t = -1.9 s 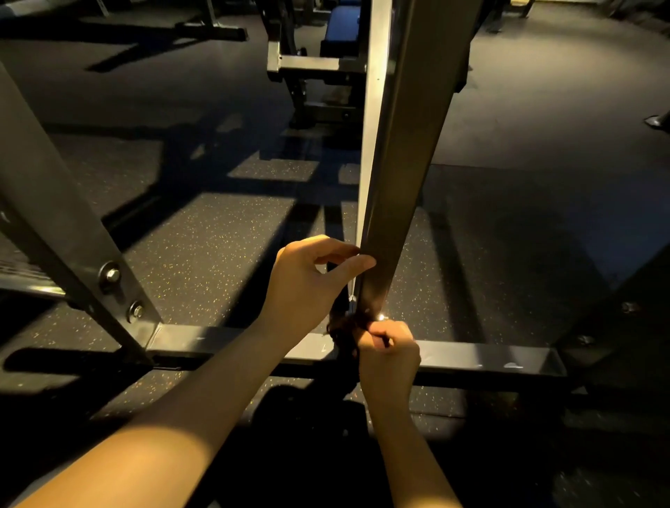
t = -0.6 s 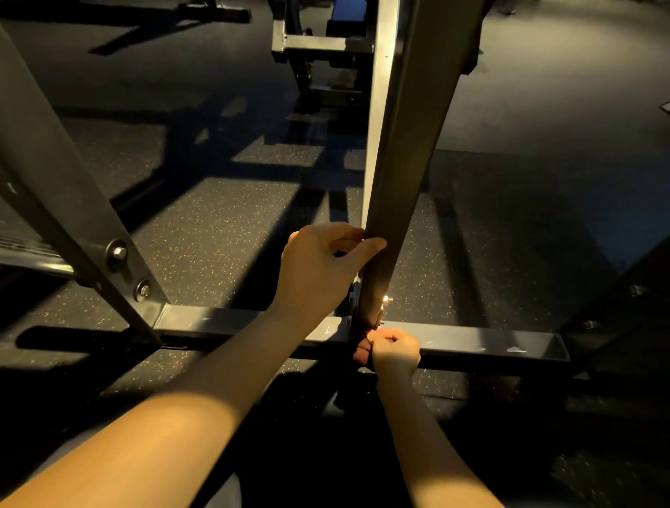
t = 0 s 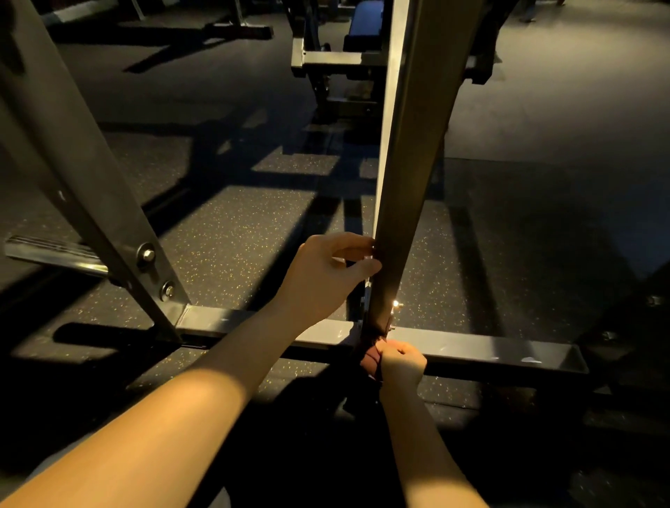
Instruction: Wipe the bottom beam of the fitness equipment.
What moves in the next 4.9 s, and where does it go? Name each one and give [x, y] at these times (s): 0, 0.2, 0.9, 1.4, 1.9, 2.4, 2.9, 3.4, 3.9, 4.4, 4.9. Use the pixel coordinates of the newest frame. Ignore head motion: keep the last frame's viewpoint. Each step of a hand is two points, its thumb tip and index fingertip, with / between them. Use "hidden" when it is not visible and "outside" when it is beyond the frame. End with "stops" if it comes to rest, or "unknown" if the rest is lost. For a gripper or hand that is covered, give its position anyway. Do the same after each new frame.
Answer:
reddish-brown cloth: [372, 361] [346, 351] [288, 326] [289, 352] [337, 322] [332, 332] [334, 330] [314, 317] [307, 317] [268, 318] [249, 323]
left hand: [375, 259]/[376, 243] [343, 289]/[336, 272] [267, 332]/[268, 311] [280, 351]/[286, 333] [284, 331]/[284, 310] [274, 338]/[274, 315] [269, 337]/[272, 305] [259, 332]/[260, 301] [249, 335]/[254, 299] [215, 344]/[209, 328] [208, 367]/[203, 322]
right hand: [378, 351]/[374, 349] [353, 347]/[352, 350] [314, 325]/[326, 302] [294, 354]/[295, 354] [337, 332]/[345, 327] [328, 353]/[329, 340] [334, 349]/[335, 340] [312, 334]/[306, 321] [302, 339]/[304, 328] [274, 341]/[275, 329] [258, 347]/[259, 330]

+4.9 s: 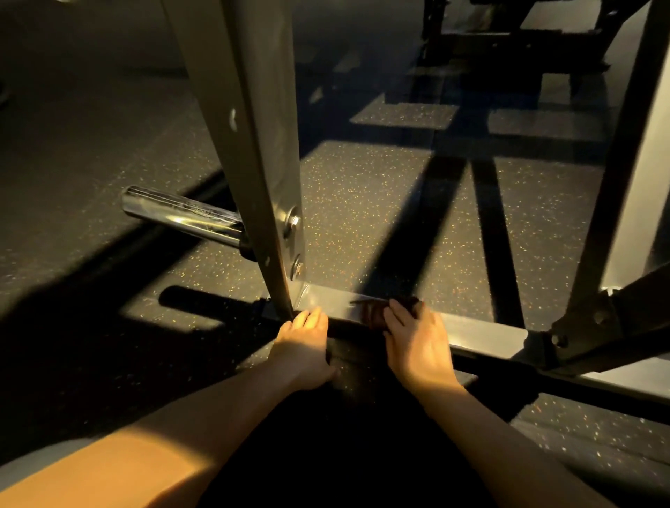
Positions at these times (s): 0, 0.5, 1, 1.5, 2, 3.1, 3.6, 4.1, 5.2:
reddish-brown cloth: [379, 313] [382, 320] [363, 302] [321, 304] [291, 328] [270, 308] [282, 292] [272, 298] [266, 264]
left hand: [339, 366]/[327, 307] [344, 362]/[327, 317] [336, 358]/[326, 316] [290, 302]/[278, 290] [255, 274]/[251, 255] [264, 289]/[257, 283] [263, 285]/[260, 272] [255, 284]/[252, 271] [246, 239]/[244, 228]
right hand: [393, 346]/[392, 324] [402, 349]/[395, 326] [383, 321]/[375, 307] [344, 314]/[333, 303] [287, 322]/[290, 329] [276, 289]/[282, 285] [285, 240]/[307, 189] [286, 237]/[301, 185] [299, 142]/[264, 96]

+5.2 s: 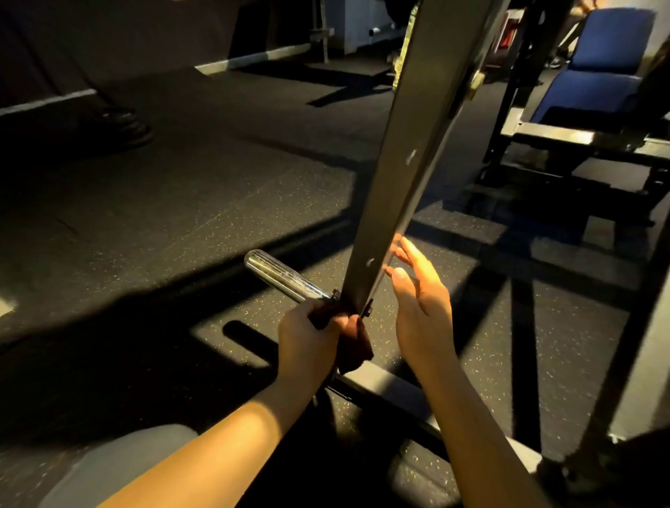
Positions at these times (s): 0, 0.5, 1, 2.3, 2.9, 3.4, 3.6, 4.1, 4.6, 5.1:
reddish-brown cloth: [350, 339] [353, 334] [372, 300] [402, 202] [401, 234] [403, 200] [390, 217] [412, 155] [426, 91] outside
left hand: [339, 317]/[343, 312] [344, 306]/[345, 301] [360, 261]/[354, 252] [394, 150]/[380, 133] [393, 189]/[386, 173] [390, 149]/[377, 136] [379, 176]/[372, 160] [417, 117]/[410, 90] [437, 55]/[438, 23] outside
right hand: [399, 273]/[390, 251] [402, 257]/[392, 230] [418, 229]/[399, 203] [496, 119]/[523, 42] [465, 126]/[478, 27] [475, 125]/[484, 19] [475, 134]/[484, 29] [562, 32]/outside outside outside

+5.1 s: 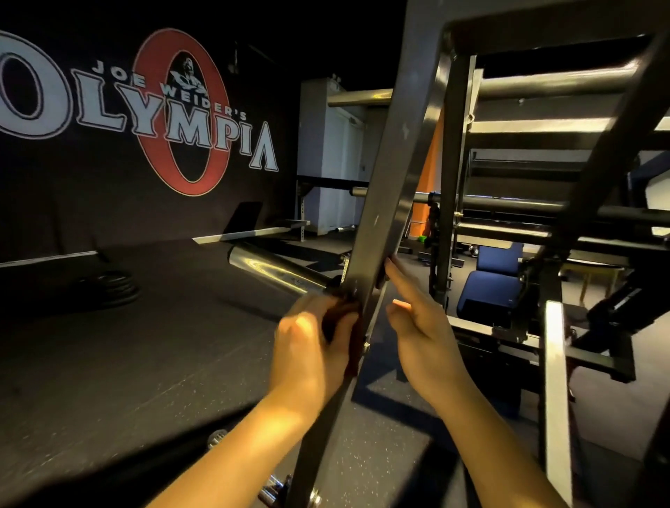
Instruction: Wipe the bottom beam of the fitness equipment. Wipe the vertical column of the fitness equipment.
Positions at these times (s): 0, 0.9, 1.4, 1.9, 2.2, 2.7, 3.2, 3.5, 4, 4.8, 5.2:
reddish-brown cloth: [347, 330] [356, 276] [371, 198] [376, 216] [381, 181] [395, 111] [402, 73] [404, 121] [394, 152] outside hidden
left hand: [352, 312]/[355, 307] [358, 259]/[354, 258] [382, 187]/[372, 177] [384, 195]/[376, 190] [386, 163]/[381, 152] [406, 96]/[402, 85] [413, 57]/[407, 42] [412, 106]/[413, 96] [405, 133]/[401, 120] outside unknown
right hand: [390, 304]/[385, 258] [397, 294]/[386, 257] [408, 236]/[396, 194] [402, 244]/[400, 182] [403, 239]/[398, 179] [404, 243]/[401, 177] [413, 190]/[396, 161] [414, 193]/[413, 148] [424, 186]/[413, 158] outside unknown

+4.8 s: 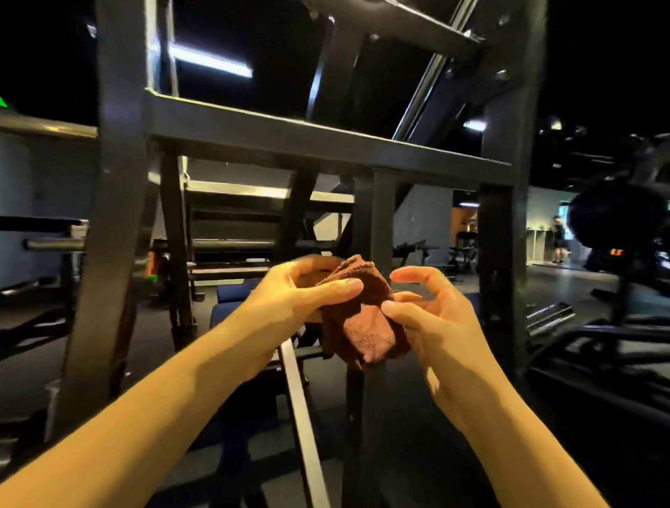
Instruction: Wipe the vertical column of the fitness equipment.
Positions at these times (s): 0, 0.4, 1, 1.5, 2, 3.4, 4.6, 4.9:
reddish-brown cloth: [361, 314] [523, 269] [569, 239] [531, 200] [537, 225] [530, 273] [536, 355] [534, 330]
left hand: [357, 285]/[355, 264] [510, 245]/[494, 253] [547, 236]/[525, 234] [495, 194]/[494, 165] [505, 190]/[491, 163] [522, 225]/[502, 223] [514, 284]/[498, 282] [516, 294]/[497, 288]
right hand: [384, 303]/[389, 277] [566, 285]/[548, 248] [599, 234]/[599, 217] [519, 197]/[523, 192] [529, 225]/[527, 220] [528, 274]/[522, 270] [530, 353]/[525, 349] [528, 328]/[528, 323]

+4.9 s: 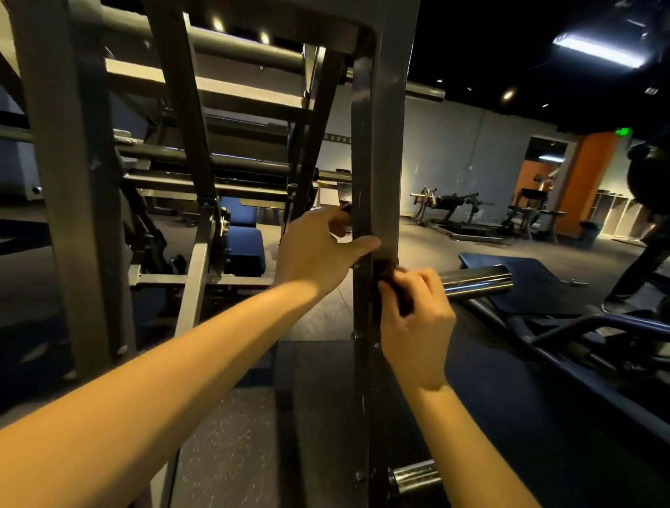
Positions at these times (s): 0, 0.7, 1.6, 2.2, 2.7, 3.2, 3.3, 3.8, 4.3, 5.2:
reddish-brown cloth: [395, 290] [392, 382] [382, 399] [377, 419] [377, 407] [368, 377] [369, 388] [369, 410] [369, 431] [366, 490]
left hand: [378, 232]/[358, 221] [377, 263]/[354, 260] [377, 274]/[354, 264] [373, 333]/[358, 339] [373, 334]/[361, 333] [373, 334]/[361, 332] [373, 335]/[362, 334] [376, 371]/[360, 364] [374, 378]/[359, 381] [385, 422]/[359, 389]
right hand: [388, 286]/[389, 279] [389, 378]/[383, 375] [380, 387]/[377, 389] [383, 402]/[380, 402] [385, 390]/[383, 393] [381, 361]/[383, 365] [381, 371]/[385, 375] [389, 404]/[391, 398] [386, 419]/[388, 419] [374, 476]/[380, 472]

